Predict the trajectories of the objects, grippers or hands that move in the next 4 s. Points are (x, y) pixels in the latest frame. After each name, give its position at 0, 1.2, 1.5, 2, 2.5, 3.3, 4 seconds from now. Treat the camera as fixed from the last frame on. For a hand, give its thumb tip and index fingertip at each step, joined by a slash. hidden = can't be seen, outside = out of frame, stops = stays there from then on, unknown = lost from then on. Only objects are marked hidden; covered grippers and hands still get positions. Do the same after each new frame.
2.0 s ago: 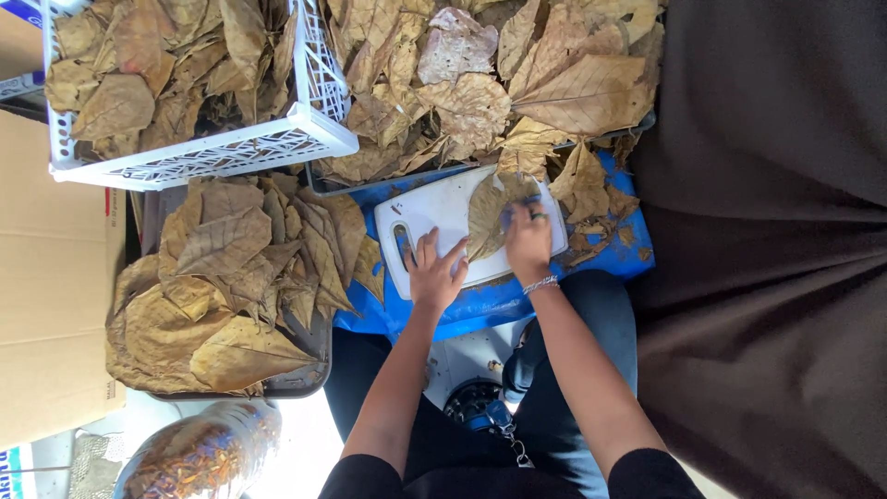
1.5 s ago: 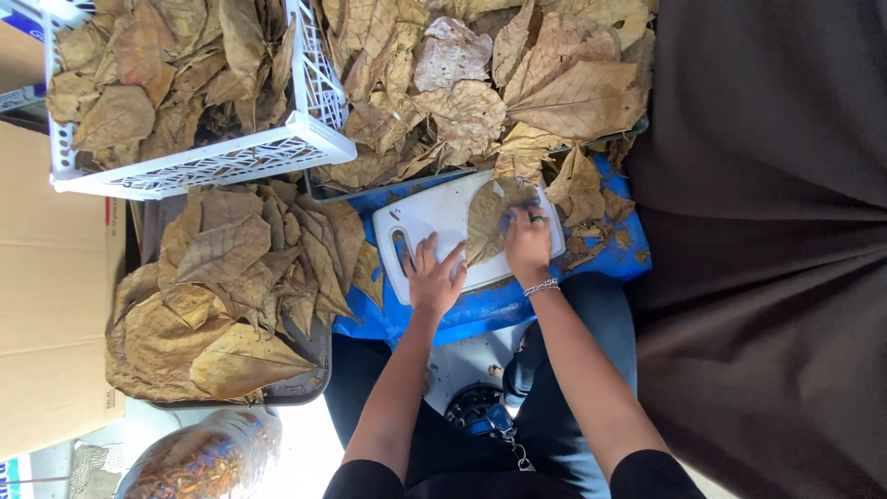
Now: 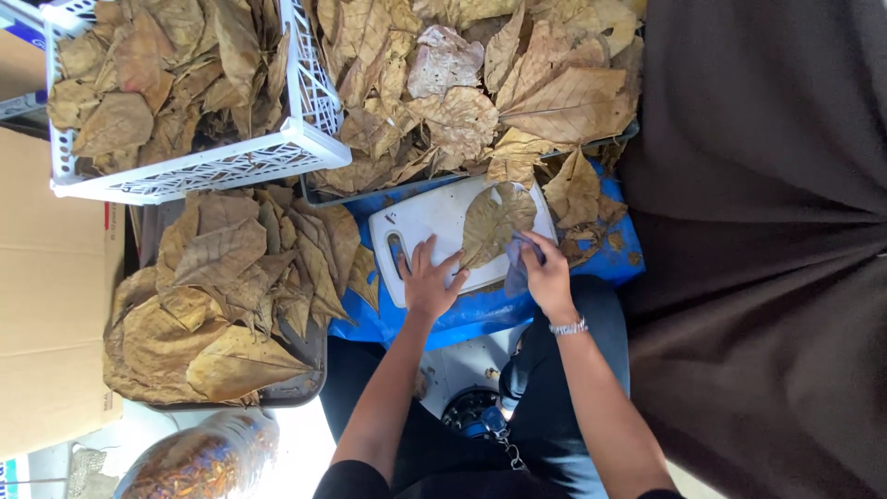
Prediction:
broad dried brown leaf: (496, 222) (168, 259) (205, 252) stops
torn dried brown leaf: (572, 190) (572, 190) (572, 190) (578, 163) (582, 176) (469, 237) (480, 231)
small blue-gray cloth: (518, 263) (493, 268) (494, 267) (562, 198) (576, 205) (500, 298) (470, 260)
left hand: (467, 271)/(461, 255) (190, 313)/(171, 305) (222, 293)/(190, 290) (274, 274)/(251, 265) (338, 291)/(323, 280) (453, 266)/(445, 255) (466, 273)/(456, 271)
right hand: (526, 242)/(521, 228) (498, 250)/(491, 239) (497, 250)/(491, 239) (508, 239)/(503, 233) (549, 244)/(544, 240) (510, 261)/(501, 263) (464, 270)/(469, 253)

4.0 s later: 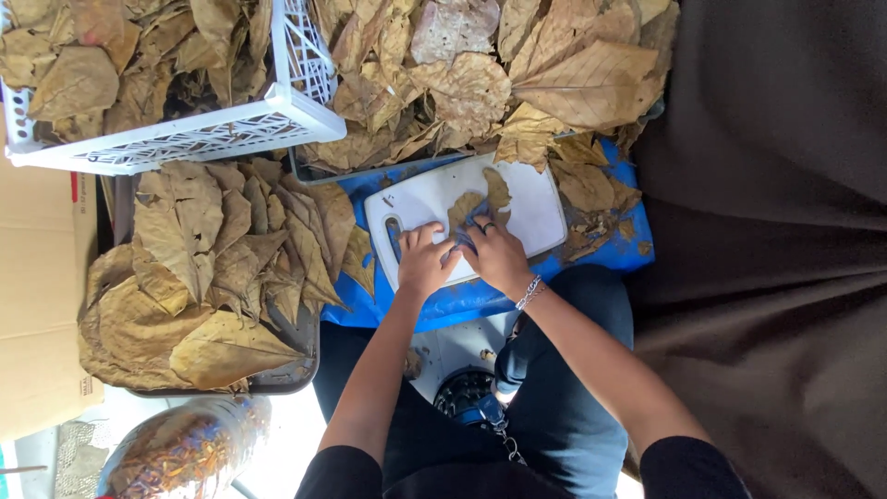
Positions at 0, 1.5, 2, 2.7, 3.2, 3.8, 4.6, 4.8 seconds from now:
small blue-gray cloth: (467, 236) (495, 203) (504, 195) (475, 228) (468, 229) (476, 212) (468, 221) (475, 211)
right hand: (460, 246)/(466, 228) (494, 215)/(490, 201) (495, 205)/(494, 189) (476, 238)/(465, 222) (470, 241)/(459, 226) (478, 224)/(470, 208) (476, 236)/(465, 221) (475, 221)/(470, 206)

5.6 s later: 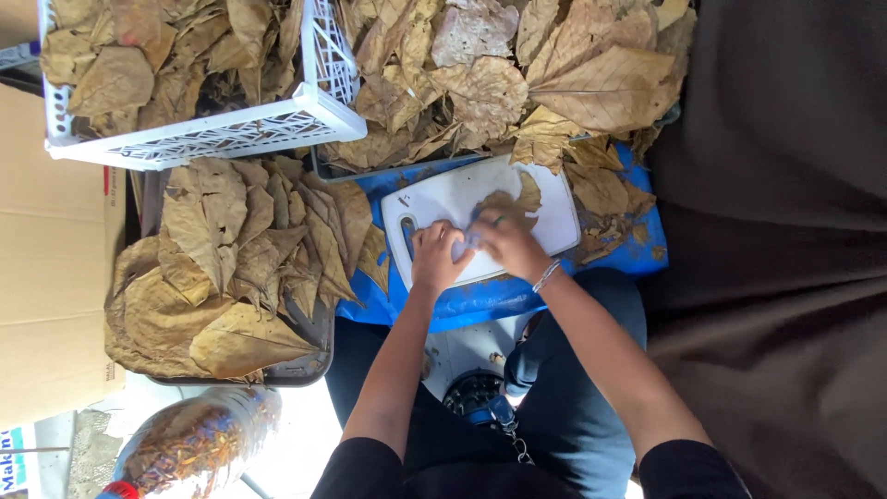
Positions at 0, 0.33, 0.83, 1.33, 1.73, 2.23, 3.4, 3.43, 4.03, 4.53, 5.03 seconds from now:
torn dried brown leaf: (506, 208) (496, 219) (498, 216) (497, 211) (494, 211) (491, 216) (486, 221) (486, 225) (491, 222) stops
small blue-gray cloth: (478, 236) (499, 201) (524, 196) (526, 196) (496, 216) (495, 219) (487, 214) (497, 206) (509, 199) (512, 195) (519, 190)
right hand: (482, 235)/(472, 220) (498, 209)/(496, 194) (511, 208)/(522, 199) (519, 203)/(533, 192) (497, 225)/(501, 213) (493, 227)/(501, 218) (496, 218)/(501, 205) (504, 210)/(511, 196) (503, 208)/(511, 202) (506, 204)/(513, 197) (512, 198)/(520, 191)

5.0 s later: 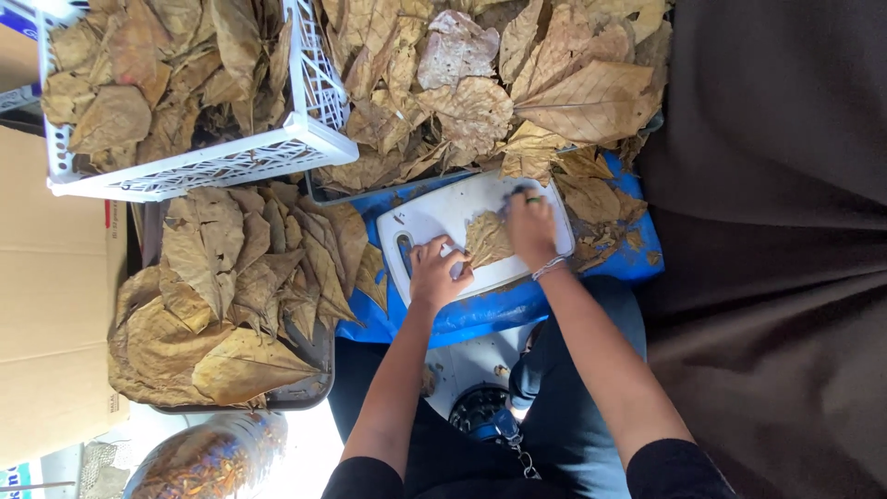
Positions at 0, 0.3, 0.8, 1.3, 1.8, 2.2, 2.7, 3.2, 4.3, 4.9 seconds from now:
small blue-gray cloth: (516, 201) (471, 244) (473, 247) (475, 240) (481, 228) (505, 209) (503, 211) (494, 218) (468, 249) (486, 229)
right hand: (509, 209)/(517, 202) (474, 254)/(477, 246) (473, 257)/(477, 251) (474, 248)/(477, 241) (479, 237)/(482, 230) (498, 214)/(507, 208) (497, 217)/(503, 209) (490, 226)/(491, 212) (469, 255)/(466, 242) (487, 234)/(492, 229)

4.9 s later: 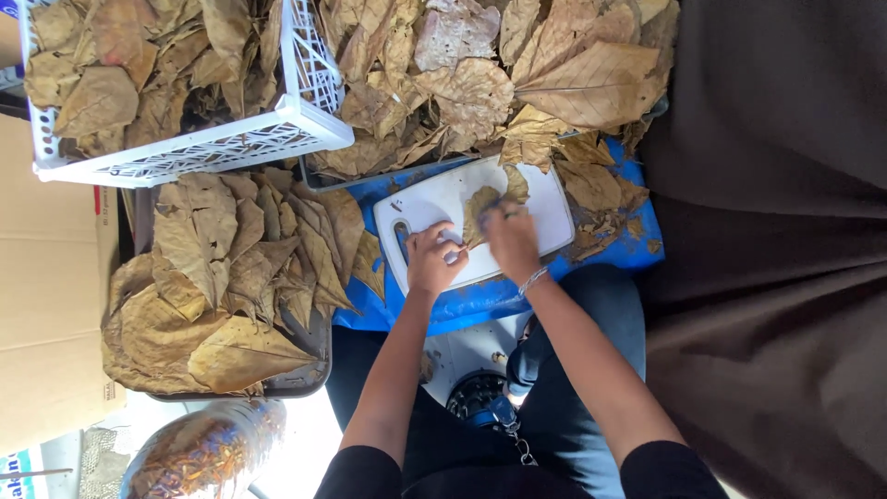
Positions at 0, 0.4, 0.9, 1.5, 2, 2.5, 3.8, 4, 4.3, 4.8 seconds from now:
torn dried brown leaf: (491, 207) (500, 210) (480, 206) (479, 213) (472, 215) (475, 222) (488, 212) (485, 212) (497, 207) (500, 207)
small blue-gray cloth: (486, 218) (470, 237) (474, 235) (483, 227) (484, 221) (489, 211) (485, 221) (492, 217) (473, 230) (474, 229)
left hand: (465, 247)/(458, 253) (465, 249)/(453, 254) (468, 247)/(450, 257) (472, 252)/(466, 234) (470, 256)/(476, 248) (466, 259)/(478, 253) (471, 248)/(456, 250) stops
right hand: (487, 222)/(492, 217) (466, 243)/(471, 236) (471, 243)/(476, 237) (481, 232)/(486, 225) (482, 227)/(487, 220) (484, 216)/(491, 210) (481, 233)/(483, 227) (489, 223)/(493, 218) (468, 239)/(470, 230) (469, 242)/(474, 236)

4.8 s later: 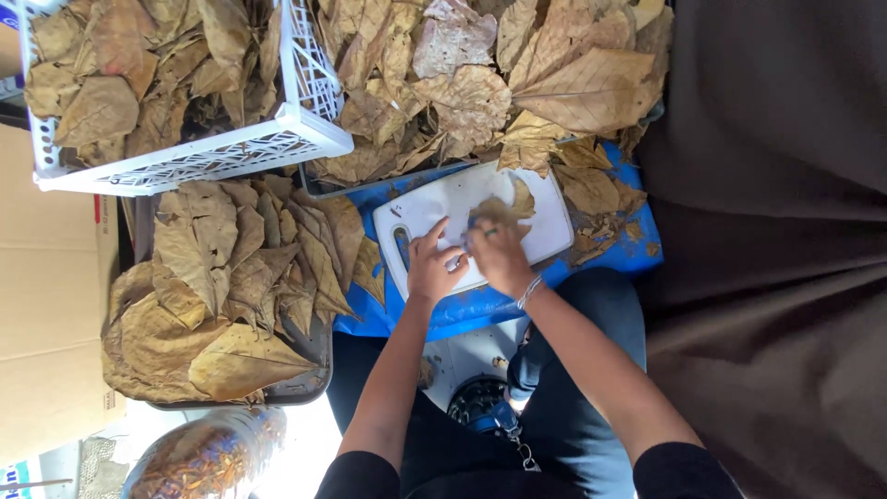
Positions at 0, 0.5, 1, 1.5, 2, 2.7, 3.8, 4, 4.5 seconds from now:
torn dried brown leaf: (499, 211) (493, 206) (495, 203) (495, 203) (504, 207) (496, 214) (500, 217) (498, 212) (458, 215)
small blue-gray cloth: (473, 233) (467, 239) (471, 236) (474, 224) (480, 222) (499, 207) (534, 195) (520, 264) (511, 264)
left hand: (465, 252)/(459, 253) (464, 252)/(454, 254) (464, 251)/(457, 252) (466, 252)/(454, 253) (467, 250)/(461, 251) (468, 248)/(461, 249) (468, 249)/(459, 249) (468, 247)/(458, 248) (437, 275)/(440, 279)
right hand: (468, 246)/(473, 240) (469, 244)/(474, 239) (471, 245)/(476, 239) (470, 239)/(476, 234) (477, 233)/(483, 228) (492, 210)/(502, 210) (526, 191)/(534, 190) (529, 239)/(532, 235) (526, 241)/(521, 242)

